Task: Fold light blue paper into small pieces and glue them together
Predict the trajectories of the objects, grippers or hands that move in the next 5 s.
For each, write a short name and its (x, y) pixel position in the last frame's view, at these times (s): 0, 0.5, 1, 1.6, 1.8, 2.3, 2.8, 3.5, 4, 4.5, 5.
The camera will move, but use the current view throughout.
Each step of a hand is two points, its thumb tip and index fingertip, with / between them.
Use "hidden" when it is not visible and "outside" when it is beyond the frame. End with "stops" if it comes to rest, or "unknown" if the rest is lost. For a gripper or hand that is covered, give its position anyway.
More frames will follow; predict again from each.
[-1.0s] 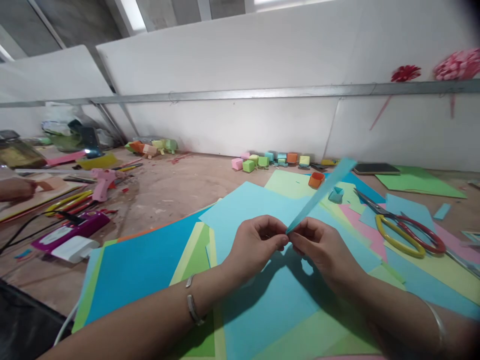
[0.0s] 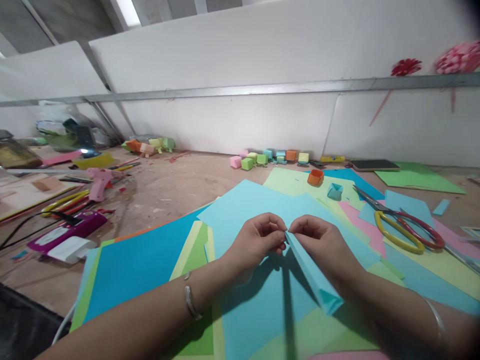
light blue paper strip: (312, 272) (298, 296) (273, 293) (284, 297) (283, 297) (287, 296) (284, 297) (290, 294) (268, 285) (264, 287) (271, 280)
left hand: (293, 236)/(285, 234) (294, 230)/(288, 233) (290, 240)/(289, 235) (292, 243)/(287, 235) (291, 242)/(285, 233) (296, 239)/(285, 233) (292, 242)/(285, 236) (290, 238)/(287, 236) (286, 241)/(286, 228) (287, 244)/(282, 228) (293, 249)/(286, 237)
right hand: (289, 237)/(291, 236) (294, 235)/(290, 236) (292, 233)/(293, 235) (290, 241)/(290, 240) (290, 238)/(291, 240) (289, 232)/(292, 236) (291, 238)/(291, 239) (293, 238)/(288, 243) (293, 237)/(291, 238) (290, 238)/(290, 248) (292, 231)/(298, 241)

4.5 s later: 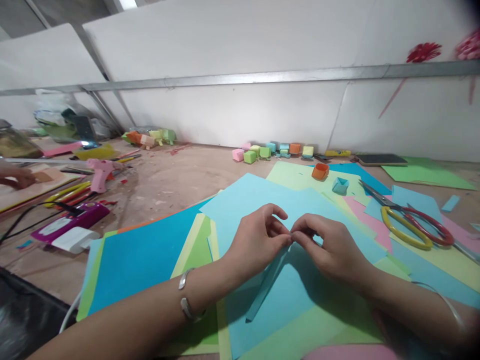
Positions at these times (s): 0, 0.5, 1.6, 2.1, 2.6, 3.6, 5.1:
light blue paper strip: (269, 280) (276, 274) (291, 231) (296, 232) (270, 222) (288, 205) (290, 268)
left hand: (292, 238)/(287, 222) (298, 243)/(292, 231) (293, 232)/(291, 232) (304, 235)/(299, 231) (301, 232)/(291, 219) (298, 233)/(288, 231) (295, 233)/(293, 230)
right hand: (296, 232)/(296, 242) (298, 225)/(303, 235) (292, 226)/(295, 240) (300, 223)/(305, 236) (293, 216)/(297, 229) (297, 232)/(301, 234) (292, 232)/(297, 234)

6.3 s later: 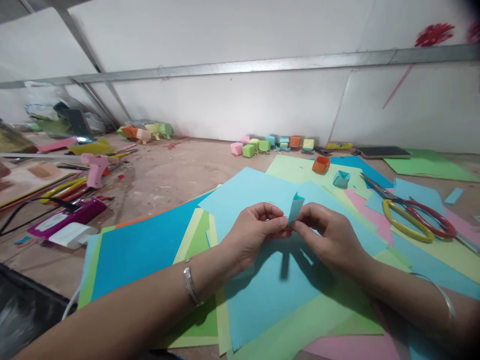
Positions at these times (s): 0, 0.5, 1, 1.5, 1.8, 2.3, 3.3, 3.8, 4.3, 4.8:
light blue paper strip: (295, 211) (296, 225) (304, 214) (295, 211) (300, 208) (289, 207) (294, 246) (286, 256) (286, 254) (281, 242)
left hand: (292, 222)/(279, 218) (291, 222)/(280, 216) (293, 224)/(282, 219) (294, 226)/(284, 220) (295, 226)/(286, 221) (296, 228)/(286, 221) (288, 232)/(287, 225) (299, 239)/(289, 222) (297, 230)/(286, 221) (295, 224)/(278, 219)
right hand: (296, 221)/(297, 227) (296, 227)/(290, 227) (294, 223)/(299, 233) (295, 225)/(295, 230) (295, 225)/(296, 225) (295, 227)/(297, 229) (298, 226)/(291, 228) (296, 228)/(294, 227) (299, 227)/(293, 233) (297, 227)/(288, 235)

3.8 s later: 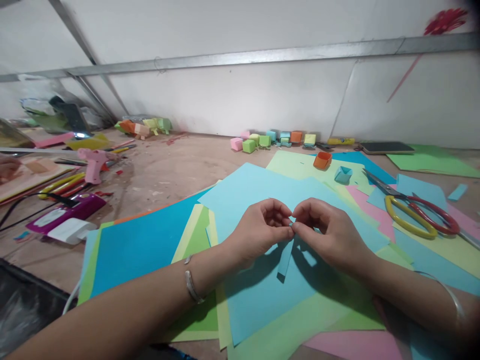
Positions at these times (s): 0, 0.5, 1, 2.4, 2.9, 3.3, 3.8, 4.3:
light blue paper strip: (287, 252) (287, 250) (282, 238) (286, 208) (286, 206) (289, 206) (296, 228) (293, 233)
left hand: (299, 235)/(290, 218) (298, 226)/(287, 217) (296, 220)/(279, 215) (294, 222)/(291, 219) (298, 223)/(290, 216) (295, 221)/(287, 218) (291, 230)/(291, 223) (292, 226)/(291, 220)
right hand: (297, 225)/(295, 223) (300, 223)/(294, 229) (298, 223)/(288, 231) (297, 217)/(289, 206) (298, 219)/(295, 212) (293, 218)/(297, 217) (299, 226)/(295, 224) (296, 221)/(295, 222)

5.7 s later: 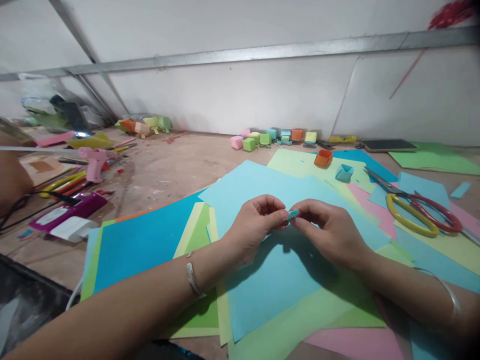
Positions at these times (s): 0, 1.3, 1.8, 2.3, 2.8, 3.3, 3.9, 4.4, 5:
light blue paper strip: (292, 215) (292, 213) (291, 221) (290, 221) (292, 222) (291, 215) (290, 217) (294, 238) (280, 213)
left hand: (294, 214)/(284, 213) (298, 224)/(291, 217) (292, 222)/(290, 219) (288, 225)/(288, 218) (299, 226)/(288, 217) (295, 214)/(282, 212) (296, 222)/(288, 213) (306, 248)/(290, 230) (299, 225)/(299, 211)
right hand: (293, 218)/(291, 223) (295, 222)/(296, 214) (297, 222)/(294, 219) (293, 218)/(291, 219) (296, 221)/(295, 225) (298, 217)/(294, 220) (295, 219)/(293, 214) (309, 246)/(318, 256) (295, 219)/(309, 231)

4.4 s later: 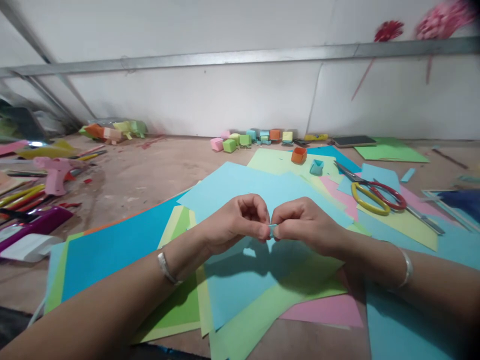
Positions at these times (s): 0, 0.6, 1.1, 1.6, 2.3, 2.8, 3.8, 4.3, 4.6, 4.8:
light blue paper strip: (272, 230) (259, 209) (251, 195) stops
scissors with red and yellow handles: (369, 190) (369, 190) (369, 190) (369, 190) (369, 190) (369, 190) (445, 240) (453, 244) stops
left hand: (274, 234)/(262, 221) (272, 216)/(272, 204) (244, 178)/(239, 164) (234, 174)/(232, 166) (279, 239)/(288, 225) (278, 244)/(289, 234) (276, 243)/(288, 233) (274, 243)/(288, 233) stops
right hand: (278, 232)/(285, 240) (269, 211)/(282, 220) (260, 265)/(279, 271) (260, 282)/(274, 285) outside (432, 208)/(435, 221) outside (377, 171)/(378, 165) (376, 166)/(379, 163) unknown

